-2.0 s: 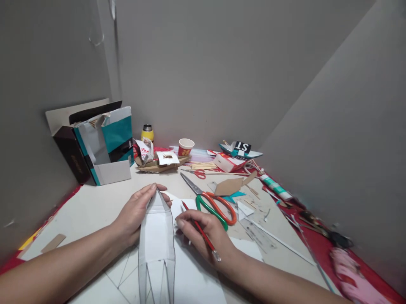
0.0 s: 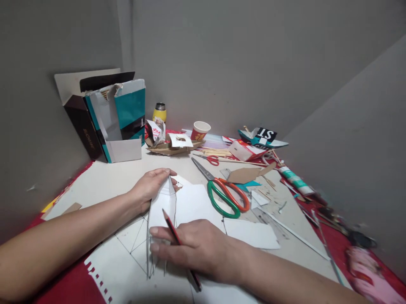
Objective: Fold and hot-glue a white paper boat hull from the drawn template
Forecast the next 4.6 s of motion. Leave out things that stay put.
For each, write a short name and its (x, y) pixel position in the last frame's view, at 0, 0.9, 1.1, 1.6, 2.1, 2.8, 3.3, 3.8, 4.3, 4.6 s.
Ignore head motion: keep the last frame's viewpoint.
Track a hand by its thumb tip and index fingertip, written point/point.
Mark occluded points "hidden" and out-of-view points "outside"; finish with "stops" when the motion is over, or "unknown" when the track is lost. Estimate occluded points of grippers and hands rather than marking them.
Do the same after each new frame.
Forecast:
red pencil: (181, 249) (166, 261) (184, 256) (193, 257) (184, 262) (242, 189) (301, 242) (280, 223) (290, 222) (275, 222)
right hand: (172, 261)/(155, 250) (165, 285)/(158, 277) (168, 282)/(161, 267) (181, 291)/(172, 273) (185, 291)/(175, 284) (209, 184)/(196, 179) (273, 238)/(259, 220) (280, 223)/(257, 206) (292, 224)/(267, 199) (330, 218)/(309, 203)

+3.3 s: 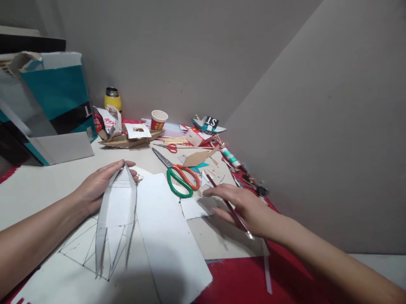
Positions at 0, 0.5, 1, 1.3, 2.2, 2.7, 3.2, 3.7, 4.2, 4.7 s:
red pencil: (229, 206) (219, 195) (225, 192) (216, 194) stops
clear plastic ruler: (209, 191) (209, 191) (209, 191) (209, 191) (209, 191) (209, 191) (210, 147) (157, 211) (153, 196) (180, 205)
right hand: (213, 209)/(203, 197) (219, 195)/(204, 185) (226, 193)/(210, 177) (246, 183)/(236, 175) (194, 158)/(190, 156) (184, 165)/(186, 163) (212, 122)/(213, 124) (154, 225)/(145, 204) (154, 201)/(148, 180) (178, 206)/(171, 191)

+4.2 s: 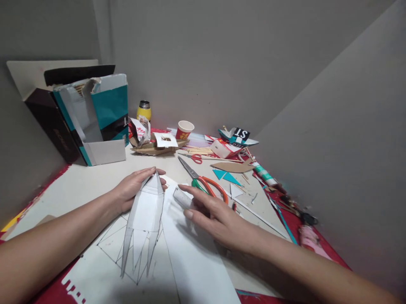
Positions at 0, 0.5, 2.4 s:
white paper boat hull: (144, 218) (145, 218) (121, 175)
clear plastic ruler: (190, 205) (210, 218) hidden
large white card sheet: (197, 252) (197, 252) (218, 249)
left hand: (158, 169)/(164, 173) (158, 171)/(164, 173) (155, 194)/(152, 191)
right hand: (186, 210)/(178, 187) (209, 219)/(199, 202) outside/(196, 278)

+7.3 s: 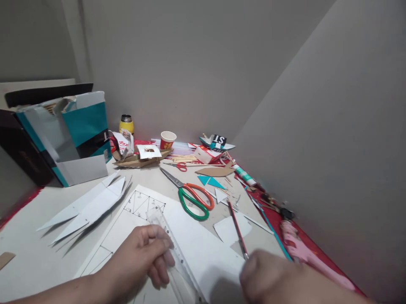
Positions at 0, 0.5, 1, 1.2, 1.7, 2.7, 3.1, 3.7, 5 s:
clear plastic ruler: (176, 258) (172, 255) (168, 245) (165, 225) (159, 201) (187, 233) (179, 246) stops
brown boat-shaped cardboard piece: (214, 171) (214, 171) (217, 169) (195, 202) (157, 255) (157, 250) (159, 248) stops
left hand: (177, 238)/(173, 253) (176, 239)/(173, 242) (169, 222)/(166, 237) (146, 188)/(148, 193) (136, 179)/(138, 175) (151, 207)/(147, 211) (155, 210)/(151, 214) (155, 211)/(151, 213) (152, 212)/(151, 213)
right hand: (248, 300)/(225, 282) (220, 177)/(212, 171) (222, 171)/(214, 169) (208, 201)/(194, 197) (173, 242)/(161, 240) (204, 247)/(186, 224) (194, 256)/(177, 237) (187, 246)/(173, 233) (189, 246)/(173, 233)

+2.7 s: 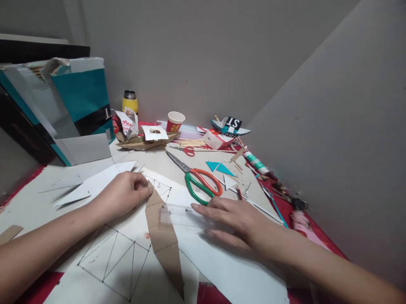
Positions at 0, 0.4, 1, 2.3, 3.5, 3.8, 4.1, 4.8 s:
clear plastic ruler: (193, 218) (184, 229) (182, 227) (182, 228) (198, 212) (201, 209) (202, 216) (200, 208)
brown boat-shaped cardboard piece: (163, 236) (165, 234) (166, 234) (167, 234) (148, 239) (146, 238) (104, 236) (82, 209)
left hand: (155, 190)/(151, 194) (159, 193)/(155, 197) (159, 194)/(155, 197) (156, 196)/(155, 196) (158, 194)/(153, 197) (157, 187)/(149, 197) (156, 188)/(153, 194) (132, 163)/(133, 164)
right hand: (211, 232)/(192, 209) (199, 240)/(182, 221) (192, 230)/(177, 217) (193, 230)/(178, 216) (211, 215)/(190, 204) (199, 202)/(187, 206) (194, 199)/(182, 202) (196, 184)/(179, 188)

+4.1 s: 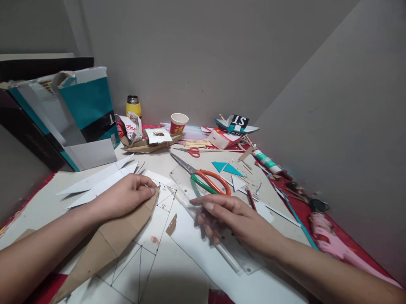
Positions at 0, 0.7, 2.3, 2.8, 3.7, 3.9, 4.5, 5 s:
clear plastic ruler: (209, 220) (207, 211) hidden (147, 239) (160, 161) (172, 153) (215, 178) (201, 197)
brown boat-shaped cardboard piece: (111, 241) (88, 215) hidden hidden hidden hidden (92, 201) (92, 201)
large white card sheet: (219, 263) (219, 263) (231, 259) (217, 274) (193, 255) (187, 250) (187, 250) (184, 243)
left hand: (161, 191)/(159, 198) (136, 167)/(138, 168) unknown
right hand: (200, 202)/(189, 205) (201, 187)/(185, 191) (228, 239)/(219, 205) (228, 264)/(214, 220) unknown

